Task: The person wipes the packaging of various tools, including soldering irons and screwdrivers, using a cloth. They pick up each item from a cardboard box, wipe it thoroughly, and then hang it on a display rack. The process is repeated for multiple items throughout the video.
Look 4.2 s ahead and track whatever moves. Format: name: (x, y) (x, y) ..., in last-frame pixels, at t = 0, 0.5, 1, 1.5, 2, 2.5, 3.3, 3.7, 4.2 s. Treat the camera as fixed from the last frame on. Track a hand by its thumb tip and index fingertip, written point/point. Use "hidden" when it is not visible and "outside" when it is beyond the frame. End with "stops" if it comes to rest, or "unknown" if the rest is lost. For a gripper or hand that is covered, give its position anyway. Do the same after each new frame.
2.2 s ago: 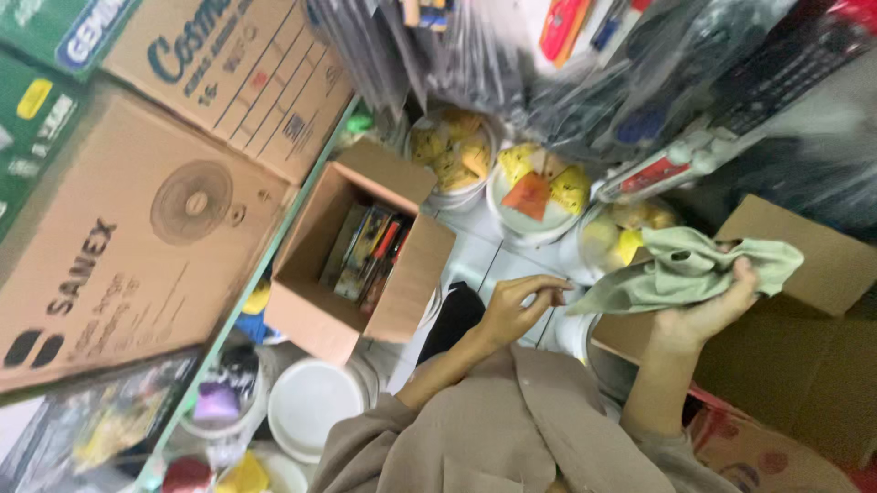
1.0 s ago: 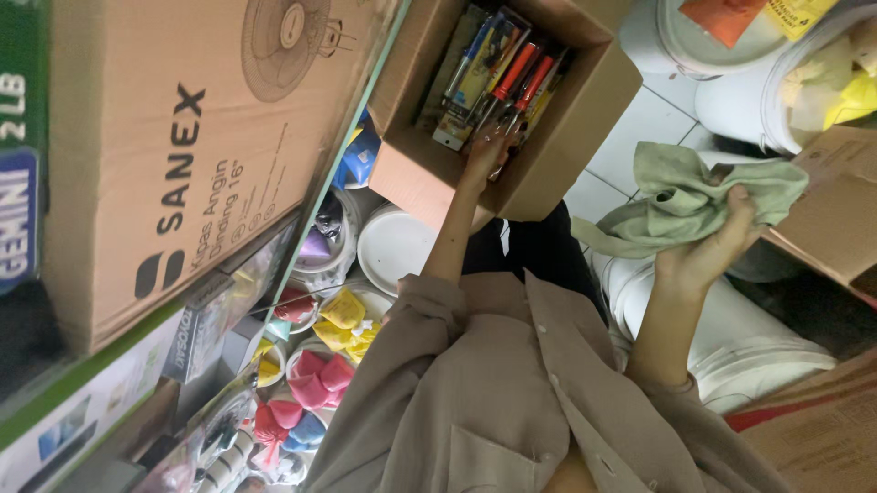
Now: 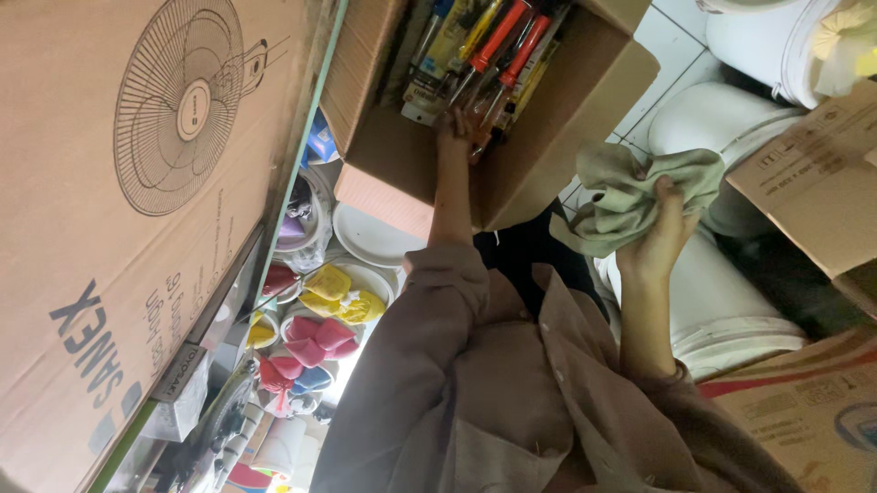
light green cloth: (637, 196) (653, 221) (747, 334) outside outside outside outside outside outside
orange soldering iron pack: (486, 58) (498, 66) (527, 263) (644, 402) (869, 411) outside outside outside outside
left hand: (444, 83)/(451, 79) (468, 120)/(461, 104) (481, 335)/(486, 306) outside outside outside outside outside outside
right hand: (666, 181)/(679, 164) (688, 206)/(702, 189) (783, 408)/(795, 322) outside outside outside outside outside outside

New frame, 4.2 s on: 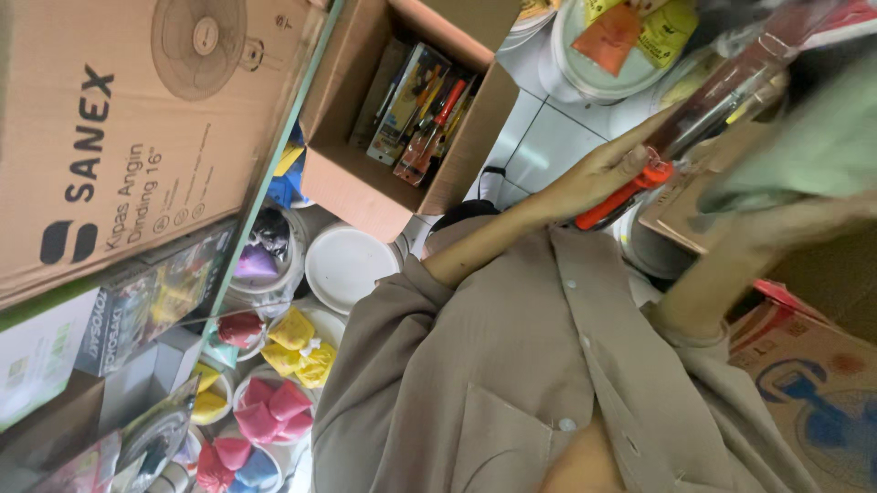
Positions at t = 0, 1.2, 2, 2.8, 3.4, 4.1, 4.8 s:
light green cloth: (809, 144) (609, 157) (709, 95) (700, 178) (640, 178) (724, 161) (718, 190)
orange soldering iron pack: (706, 116) outside (677, 27) (619, 48) (541, 27) (613, 50) (643, 72)
left hand: (639, 161)/(665, 118) (526, 89)/(562, 61) (605, 143)/(646, 119) (572, 136)/(627, 91) (537, 171)/(587, 134) (558, 77)/(588, 57) (672, 110)/(653, 73)
right hand: (677, 142)/(701, 118) (589, 172)/(643, 123) (644, 139)/(714, 73) (671, 173)/(714, 153) (589, 192)/(621, 171) (702, 205)/(706, 158) (703, 197)/(735, 172)

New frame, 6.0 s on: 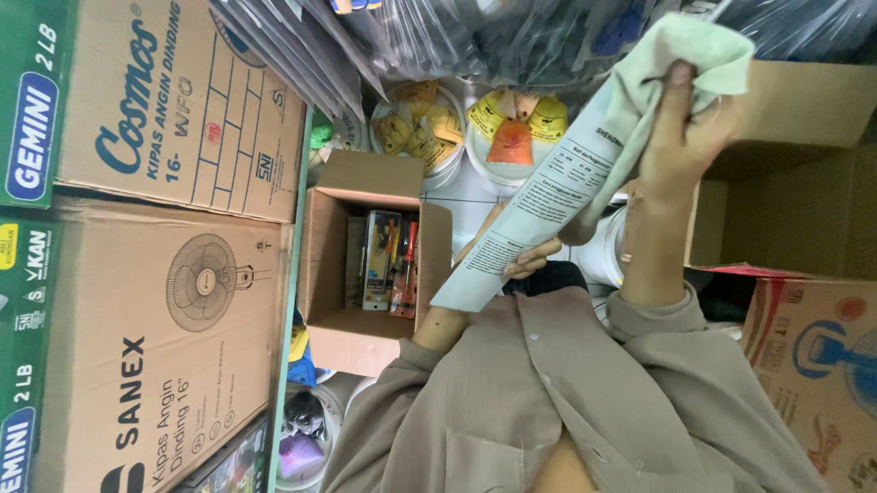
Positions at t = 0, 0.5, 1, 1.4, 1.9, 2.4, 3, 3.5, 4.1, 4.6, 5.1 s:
light green cloth: (674, 85) (535, 144) (525, 243) (636, 235) (610, 198) (646, 240) (594, 202) (646, 187) (679, 80) outside outside
orange soldering iron pack: (555, 189) (535, 189) (444, 141) (418, 153) (422, 153) (443, 178) (543, 122) (541, 133) (620, 110) (565, 62) outside
left hand: (502, 200)/(560, 222) (514, 177)/(545, 180) (453, 164)/(463, 151) (443, 162)/(445, 146) (441, 173)/(471, 148) (467, 175)/(485, 164) (503, 184)/(501, 168) (531, 182)/(520, 161) (592, 200)/(567, 146) (545, 127)/(535, 103) (449, 5)/outside
right hand: (686, 70)/(700, 50) (537, 169)/(563, 135) (523, 247)/(532, 223) (616, 238)/(631, 206) (587, 205)/(592, 193) (585, 243)/(612, 207) (575, 194)/(576, 188) (683, 180)/(651, 163) (677, 85)/(636, 87) outside outside

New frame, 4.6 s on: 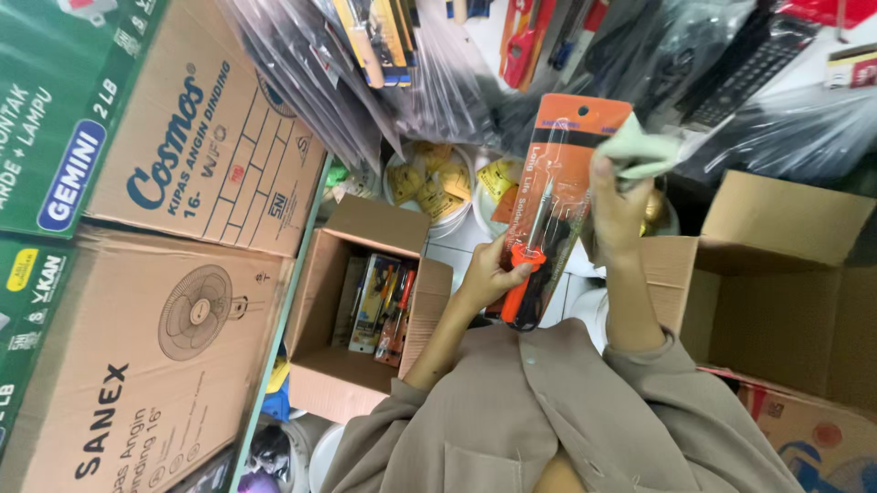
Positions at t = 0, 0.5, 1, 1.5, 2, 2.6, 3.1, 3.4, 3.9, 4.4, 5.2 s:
light green cloth: (636, 151) outside outside outside outside outside (547, 176) (569, 306) (546, 346) (458, 336) (418, 361)
orange soldering iron pack: (559, 205) (467, 80) (442, 12) outside outside outside hidden hidden hidden hidden hidden
left hand: (530, 267)/(527, 237) (457, 143)/(456, 125) (424, 71)/(428, 55) (454, 25)/(453, 18) outside outside (489, 156)/(496, 144) (501, 299)/(508, 285) (441, 382)/(449, 364) (394, 331)/(389, 317) (334, 303)/(341, 308)
right hand: (601, 159)/(607, 150) outside outside outside outside outside (532, 169)/(536, 155) (557, 296)/(564, 284) (540, 332)/(554, 322) (454, 325)/(461, 325) (416, 354)/(422, 349)

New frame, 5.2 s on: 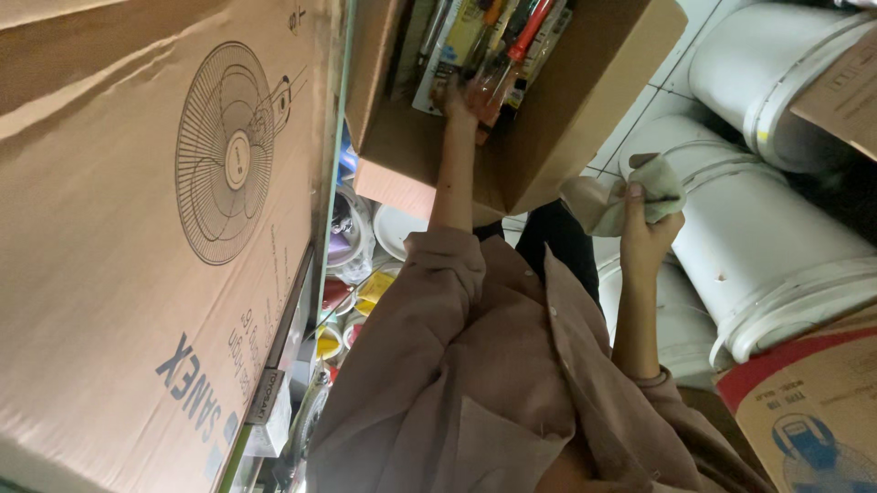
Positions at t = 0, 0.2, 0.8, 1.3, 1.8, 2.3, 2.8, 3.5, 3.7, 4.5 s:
light green cloth: (630, 194) (624, 198) (643, 216) (871, 311) outside outside outside outside outside outside
yellow Rambo soldering iron pack: (459, 48) (457, 47) (468, 25) (726, 321) outside outside outside outside outside outside
left hand: (444, 37)/(447, 42) (432, 48)/(430, 55) (425, 51)/(425, 58) (607, 362)/(587, 355) outside outside/(781, 395) outside outside outside outside
right hand: (634, 184)/(638, 171) (628, 186)/(632, 175) (646, 204)/(649, 193) (834, 351)/outside outside outside outside outside outside outside

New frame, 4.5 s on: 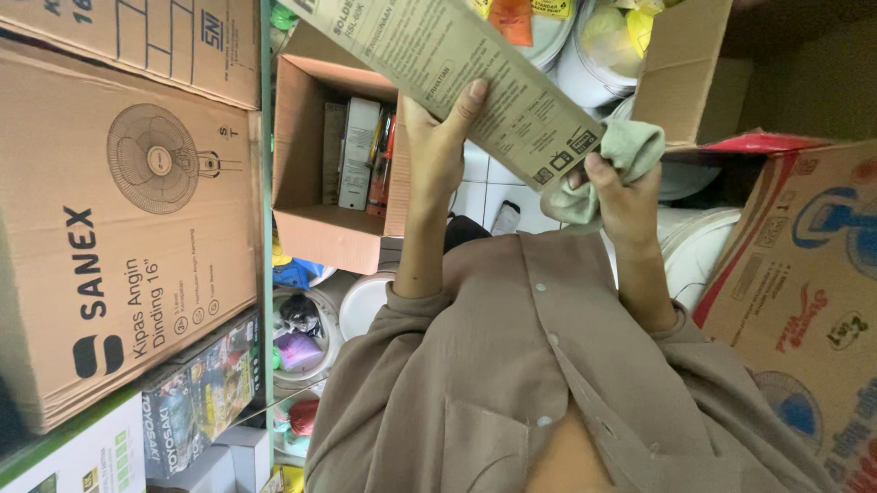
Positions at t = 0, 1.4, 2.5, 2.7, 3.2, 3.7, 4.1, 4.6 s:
light green cloth: (614, 164) (646, 142) (702, 128) (565, 128) (654, 77) (594, 74) (788, 25) (641, 27)
yellow Rambo soldering iron pack: (445, 68) (477, 112) (492, 79) (522, 66) (540, 88) (543, 166) (556, 142) (558, 156)
left hand: (476, 87)/(452, 64) (326, 101)/(350, 66) (461, 95)/(508, 51) (515, 112)/(518, 123) (516, 116)/(530, 135) (546, 141)/(555, 142) (535, 141)/(547, 146) (545, 148)/(551, 148)
right hand: (590, 155)/(592, 143) (615, 146)/(626, 127) (745, 159)/(752, 78) (525, 168)/(578, 79) (679, 67)/(671, 49) (582, 81)/(612, 41) (828, 12)/outside (643, 35)/(651, 27)

